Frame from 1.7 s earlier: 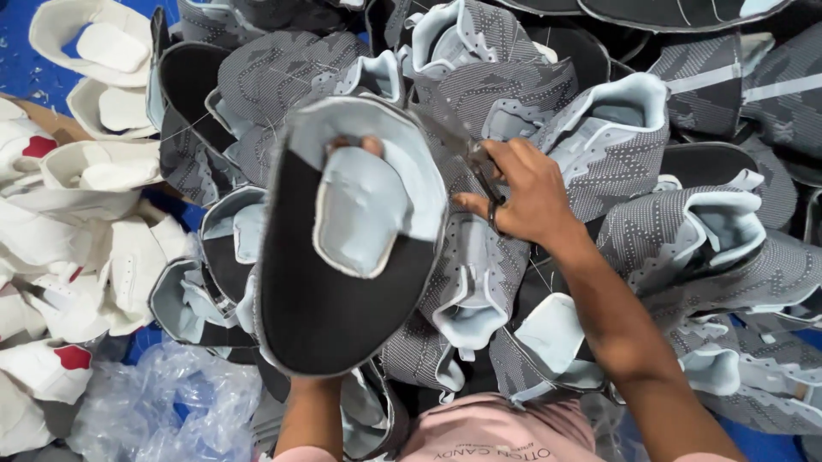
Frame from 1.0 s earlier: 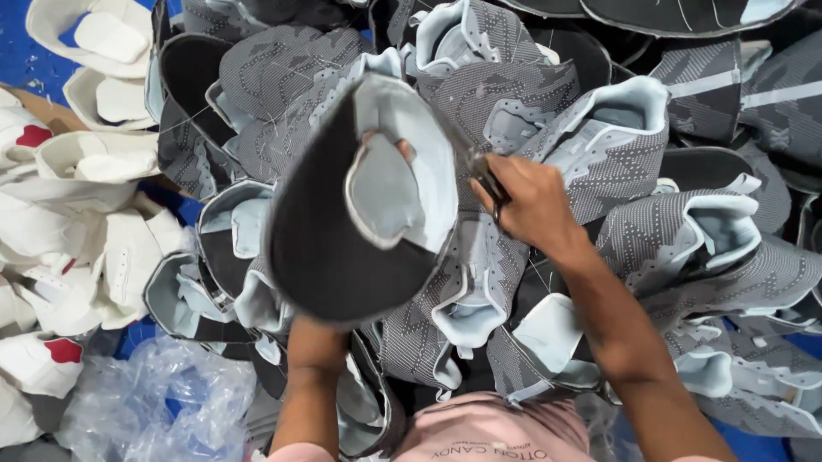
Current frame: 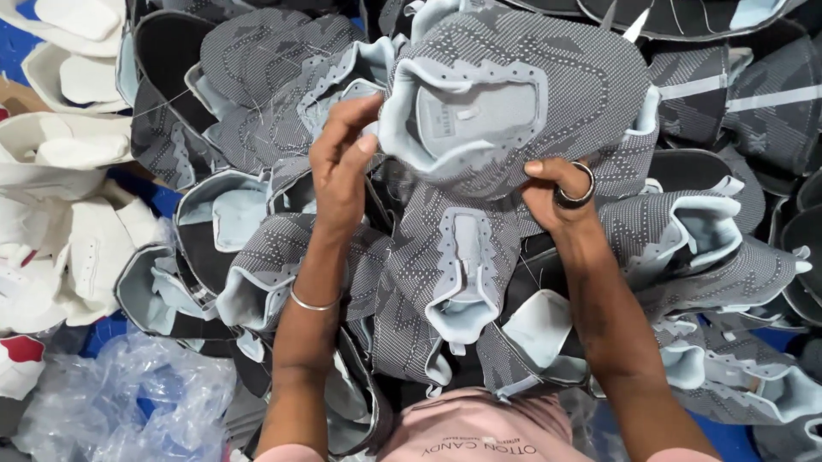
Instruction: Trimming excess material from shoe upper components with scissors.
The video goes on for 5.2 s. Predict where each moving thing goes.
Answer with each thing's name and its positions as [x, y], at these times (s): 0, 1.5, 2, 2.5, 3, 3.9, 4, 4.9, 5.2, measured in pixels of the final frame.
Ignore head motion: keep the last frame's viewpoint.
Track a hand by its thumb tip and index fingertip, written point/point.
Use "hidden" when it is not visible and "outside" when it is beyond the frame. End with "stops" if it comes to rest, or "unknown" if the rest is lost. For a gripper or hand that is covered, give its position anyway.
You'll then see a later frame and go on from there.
metal scissors with black handles: [601, 83] [587, 96] [538, 115] [480, 157] [532, 129] [587, 101] [589, 100] [541, 100] [518, 109]
grey knit shoe upper: [507, 109] [473, 126] [430, 96] [382, 85] [399, 102] [459, 154] [457, 151] [419, 208] [332, 82]
left hand: [371, 140]/[375, 103] [383, 168]/[393, 135] [412, 170]/[403, 145] [413, 164]/[410, 134] [328, 138]/[338, 113] [358, 115]/[382, 108] [355, 111]/[388, 106] [414, 240]/[411, 195] [224, 86]/[243, 76]
right hand: [530, 167]/[515, 121] [526, 147]/[532, 98] [487, 164]/[502, 117] [471, 178]/[485, 150] [496, 164]/[495, 138] [581, 124]/[546, 103] [581, 122]/[543, 99] [498, 151]/[487, 112] [488, 140]/[476, 118]

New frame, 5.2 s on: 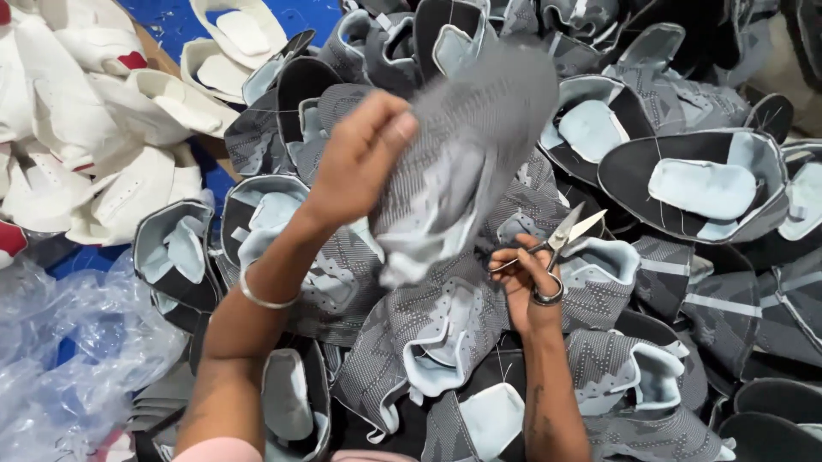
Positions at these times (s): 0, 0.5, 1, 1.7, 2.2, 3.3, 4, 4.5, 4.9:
metal scissors with black handles: [556, 244] [552, 229] [549, 232] [558, 241] [549, 237] [539, 245] stops
grey knit shoe upper: [462, 160] [476, 203] [474, 201] [487, 216] [466, 208] [351, 273] stops
grey knit shoe upper: [396, 170] [396, 170] [396, 170] [396, 170] [396, 170] [415, 182] [437, 163] [432, 111] [447, 100]
left hand: [412, 127]/[416, 129] [444, 182]/[441, 190] [441, 186]/[444, 179] [438, 198]/[456, 190] [418, 198]/[428, 179] [430, 178]/[434, 158] [428, 158]/[416, 148] [454, 120]/[455, 98] [470, 147]/[470, 131]
right hand: [526, 255]/[521, 237] [511, 252]/[510, 248] [516, 247]/[517, 248] [541, 251]/[531, 251] [524, 251]/[510, 241] [507, 255]/[499, 250] [512, 257]/[508, 250] [514, 254]/[506, 254] [520, 250]/[507, 250]

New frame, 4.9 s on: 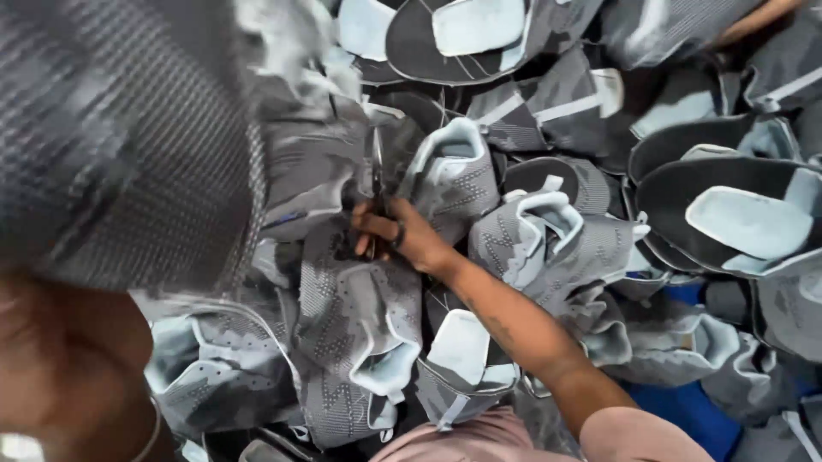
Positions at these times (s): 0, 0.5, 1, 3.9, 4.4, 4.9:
metal scissors with black handles: [378, 186] [404, 180] [452, 243] [458, 320] [427, 339] [432, 364]
grey knit shoe upper: [128, 141] [419, 301] [396, 367] hidden hidden [247, 272]
left hand: [131, 249]/[114, 226] [420, 415]/[406, 383] outside/[367, 429] unknown
right hand: [362, 215]/[355, 218] [381, 215]/[374, 212] [433, 296]/[413, 261] [463, 399]/[433, 354] [430, 406]/[411, 374] [423, 444]/[403, 408]

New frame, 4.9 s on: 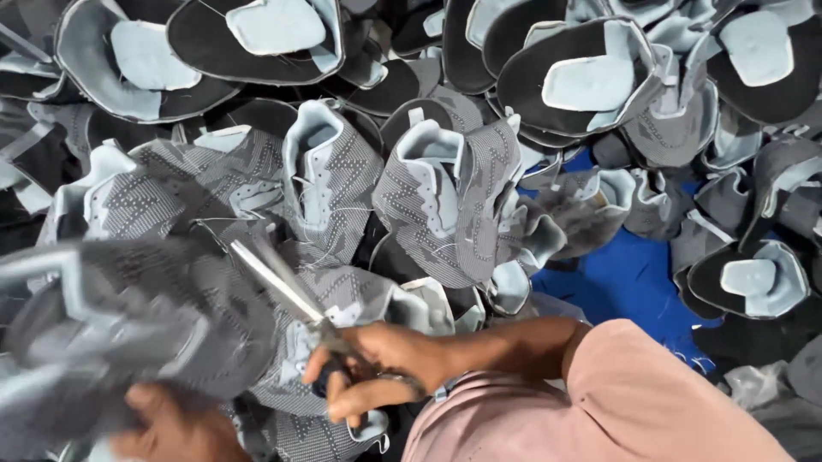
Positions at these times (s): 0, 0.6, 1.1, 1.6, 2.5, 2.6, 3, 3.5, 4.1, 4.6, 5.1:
metal scissors with black handles: [327, 334] [331, 322] [330, 298] [196, 340] [201, 388] [191, 415] [230, 455] [259, 428] [231, 454] [237, 392] [215, 394]
grey knit shoe upper: [135, 327] [164, 310] [158, 326] [147, 304] outside outside outside outside outside outside outside
grey knit shoe upper: hidden [332, 294] [332, 294] [332, 294] [332, 294] [332, 294] [173, 458] [204, 401] [183, 421] [209, 346] [212, 317]
left hand: [173, 434]/[168, 417] [162, 358]/[157, 335] [158, 372]/[146, 346] [160, 366]/[158, 348] outside outside outside outside outside outside outside
right hand: [338, 410]/[318, 385] [337, 380]/[315, 357] [330, 346]/[317, 339] [228, 423]/[205, 410] [258, 361]/[246, 424] [247, 379]/[241, 458] [282, 447]/outside [285, 450]/outside [291, 433]/outside [321, 417]/[238, 421] [303, 365]/[222, 443]

